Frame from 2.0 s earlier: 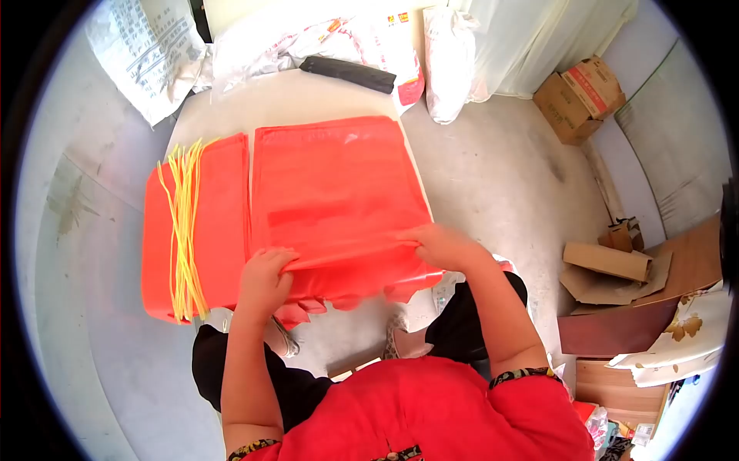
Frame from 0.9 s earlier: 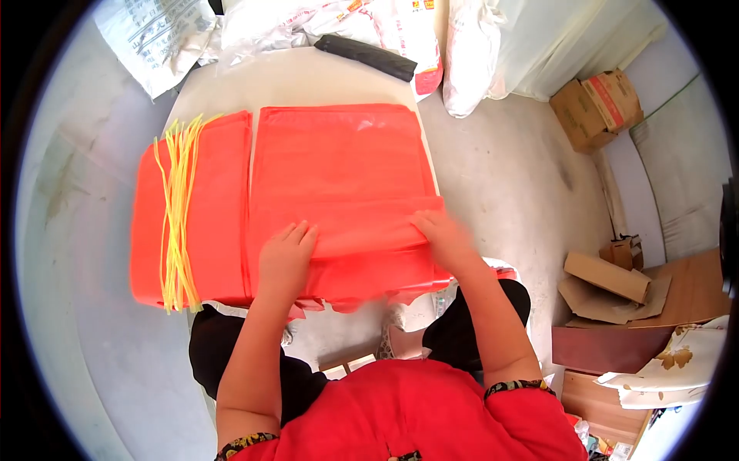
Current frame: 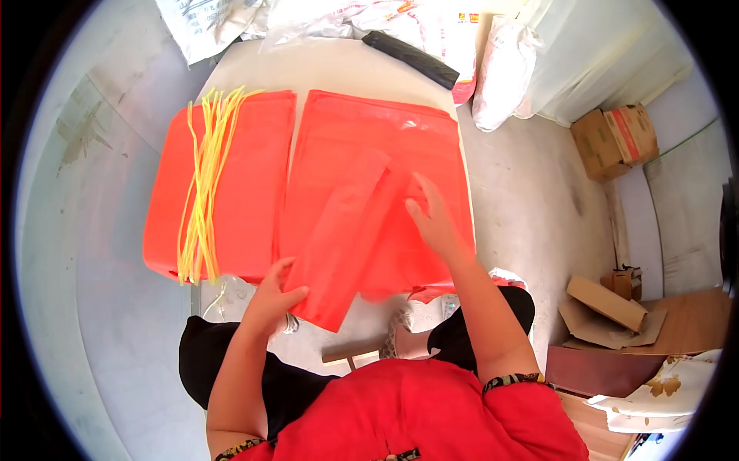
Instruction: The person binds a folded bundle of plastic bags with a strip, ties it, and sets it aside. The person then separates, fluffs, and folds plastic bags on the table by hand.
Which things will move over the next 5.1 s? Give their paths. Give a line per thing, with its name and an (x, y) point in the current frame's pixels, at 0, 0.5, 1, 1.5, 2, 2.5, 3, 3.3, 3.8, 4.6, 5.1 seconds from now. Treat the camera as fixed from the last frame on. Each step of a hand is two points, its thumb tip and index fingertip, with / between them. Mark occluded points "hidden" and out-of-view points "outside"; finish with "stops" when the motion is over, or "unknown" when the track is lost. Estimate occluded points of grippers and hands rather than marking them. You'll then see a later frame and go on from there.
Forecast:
folded bundle of red plastic bags: (344, 240) (327, 246) (345, 237) (341, 232) (352, 236) (364, 237) (367, 236) (370, 236) (352, 253) (343, 232) (338, 230)
yellow tying strip: hidden hidden hidden hidden hidden hidden hidden (189, 211) (265, 193) (338, 225) (367, 213)
left hand: (305, 287)/(299, 260) (270, 277)/(256, 260) (289, 284)/(265, 259) (317, 298)/(294, 268) (327, 292)/(320, 278) (265, 264)/(243, 246) (222, 260)/(200, 250) (209, 261)/(197, 248) (319, 246)/(339, 244) (327, 243)/(315, 208) (304, 224)/(296, 219)
right hand: (408, 203)/(416, 175) (380, 172)/(385, 159) (369, 244)/(394, 211) (349, 233)/(387, 191) (352, 232)/(389, 188) (360, 239)/(389, 193) (364, 235)/(393, 194) (366, 233)/(382, 207) (357, 245)/(354, 231) (429, 224)/(430, 237) (383, 201)/(364, 195)

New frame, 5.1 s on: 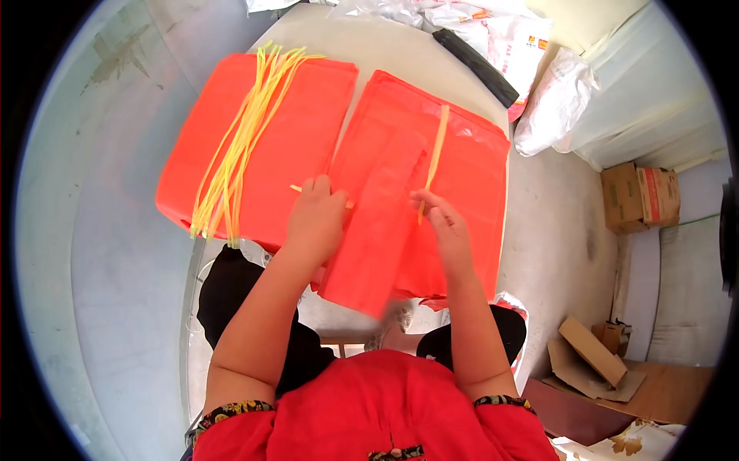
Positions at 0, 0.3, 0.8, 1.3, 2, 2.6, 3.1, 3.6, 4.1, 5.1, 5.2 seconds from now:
yellow tying strip: (416, 213) (418, 213) (419, 223) (371, 213) (384, 226) (377, 224) (376, 225) (364, 222) (373, 219) stops
left hand: (346, 207)/(338, 200) (342, 201)/(337, 201) (341, 219)/(340, 215) (375, 228)/(379, 205) (376, 226)/(371, 222) (364, 218)/(351, 215) (357, 219)/(344, 216) (355, 219)/(344, 217) (365, 219)/(370, 201) (368, 215)/(364, 218) (367, 216)/(364, 218)
right hand: (437, 206)/(417, 194) (425, 207)/(417, 193) (427, 218)/(419, 207) (371, 225)/(368, 217) (397, 229)/(391, 221) (395, 228)/(395, 214) (399, 232)/(401, 225) (375, 217)/(376, 228) (372, 221)/(374, 221) (377, 222)/(380, 217) (377, 222)/(378, 212)

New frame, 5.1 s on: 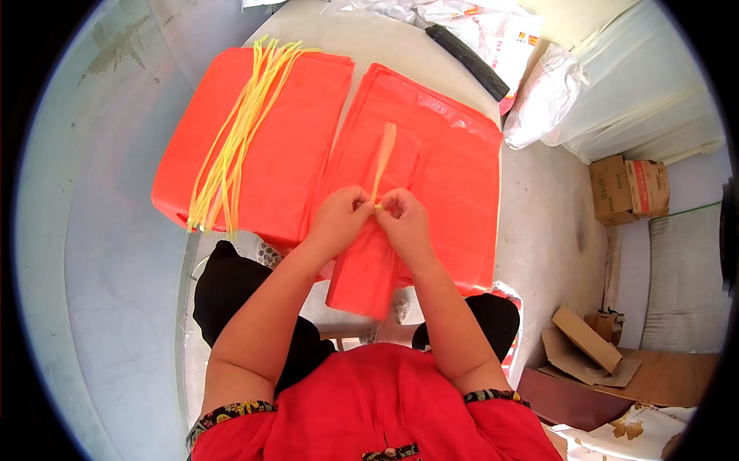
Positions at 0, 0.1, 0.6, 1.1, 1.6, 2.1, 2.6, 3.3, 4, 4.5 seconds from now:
folded bundle of red plastic bags: (374, 219) (374, 219) (374, 219) (374, 219) (374, 219) (376, 223) (358, 243) (437, 271) (575, 325) (512, 345)
yellow tying strip: (376, 205) (375, 206) (373, 210) (375, 214) (375, 217) (382, 231) (358, 260) (470, 284) (592, 334) (522, 349)
left hand: (369, 203)/(365, 206) (369, 205)/(364, 207) (369, 214)/(364, 213) (367, 209)/(363, 208) (355, 200)/(350, 195) (356, 240)/(352, 231) (344, 235)/(359, 237) (407, 242)/(396, 226) (398, 239)/(408, 208) (399, 238)/(410, 209)
right hand: (378, 210)/(381, 205) (378, 209)/(380, 200) (380, 213)/(379, 204) (379, 222)/(377, 209) (388, 226)/(389, 220) (399, 237)/(425, 202) (393, 233)/(407, 192) (442, 313)/(442, 282) (566, 354)/(574, 327) (505, 366)/(508, 356)

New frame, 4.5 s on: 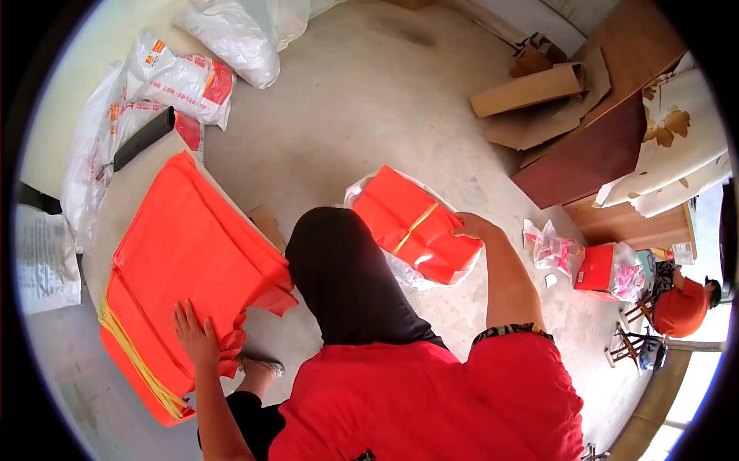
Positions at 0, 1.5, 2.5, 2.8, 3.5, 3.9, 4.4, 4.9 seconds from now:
right hand: (452, 235)/(446, 220) (351, 236)/(349, 230) (319, 208)/(311, 199) (289, 238)/(285, 219) (296, 280)/(301, 278) (298, 286)/(298, 274) (295, 289)/(297, 277) (297, 283)/(299, 270)

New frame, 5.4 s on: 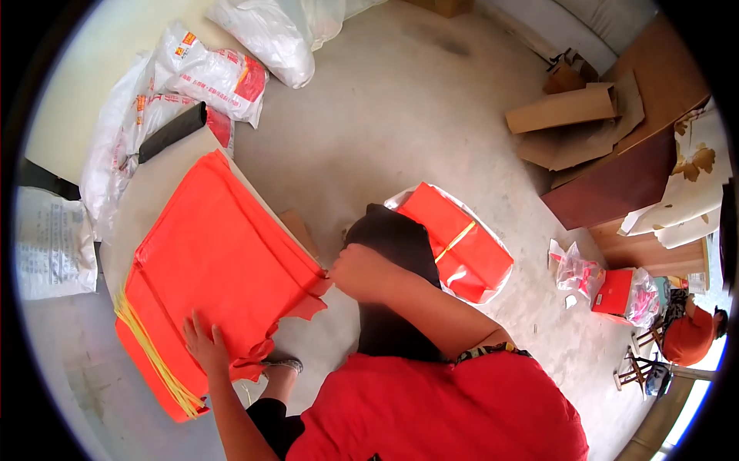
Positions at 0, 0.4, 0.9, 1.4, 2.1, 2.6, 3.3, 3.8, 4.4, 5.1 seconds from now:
left hand: (213, 327)/(193, 313) (213, 325)/(196, 311) (212, 323)/(195, 311) (215, 326)/(194, 312) (214, 321)/(192, 309) (211, 315)/(188, 299) (225, 308)/(202, 285) (327, 359)/(325, 337) (339, 331)/(336, 324) (340, 338)/(337, 329)
right hand: (348, 281)/(353, 282) (362, 278)/(366, 280) (358, 288)/(362, 291) (355, 287)/(360, 290) (334, 292)/(331, 282) (316, 301)/(318, 294) (287, 312)/(277, 304) (297, 335)/(285, 327) (311, 320)/(305, 311) (305, 332)/(293, 321)

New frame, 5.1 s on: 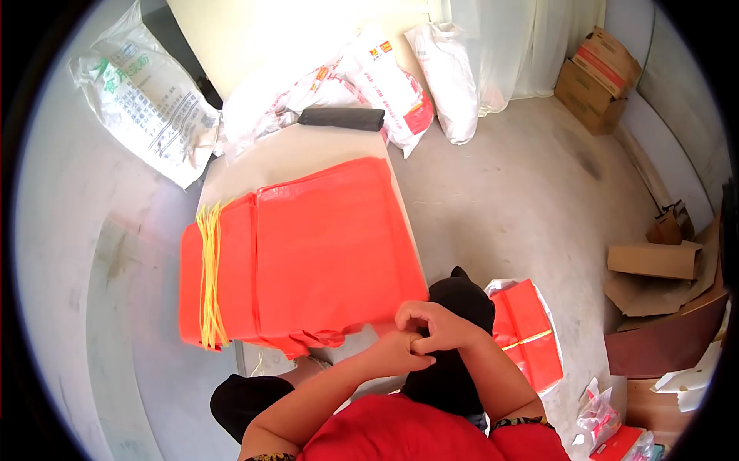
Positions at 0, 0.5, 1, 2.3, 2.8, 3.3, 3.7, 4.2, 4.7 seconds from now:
left hand: (430, 362)/(427, 355) (431, 362)/(429, 355) (427, 368)/(422, 364) (357, 392)/(354, 379) (322, 359)/(318, 350) (316, 326)/(318, 314) (301, 329)/(296, 311) (300, 328)/(302, 314) (292, 317)/(294, 308)
right hand: (409, 343)/(406, 329) (415, 343)/(411, 330) (412, 349)/(409, 335) (336, 368)/(338, 357) (299, 330)/(297, 319) (320, 304)/(328, 299) (347, 318)/(336, 310) (334, 318)/(318, 309) (317, 300)/(322, 308)

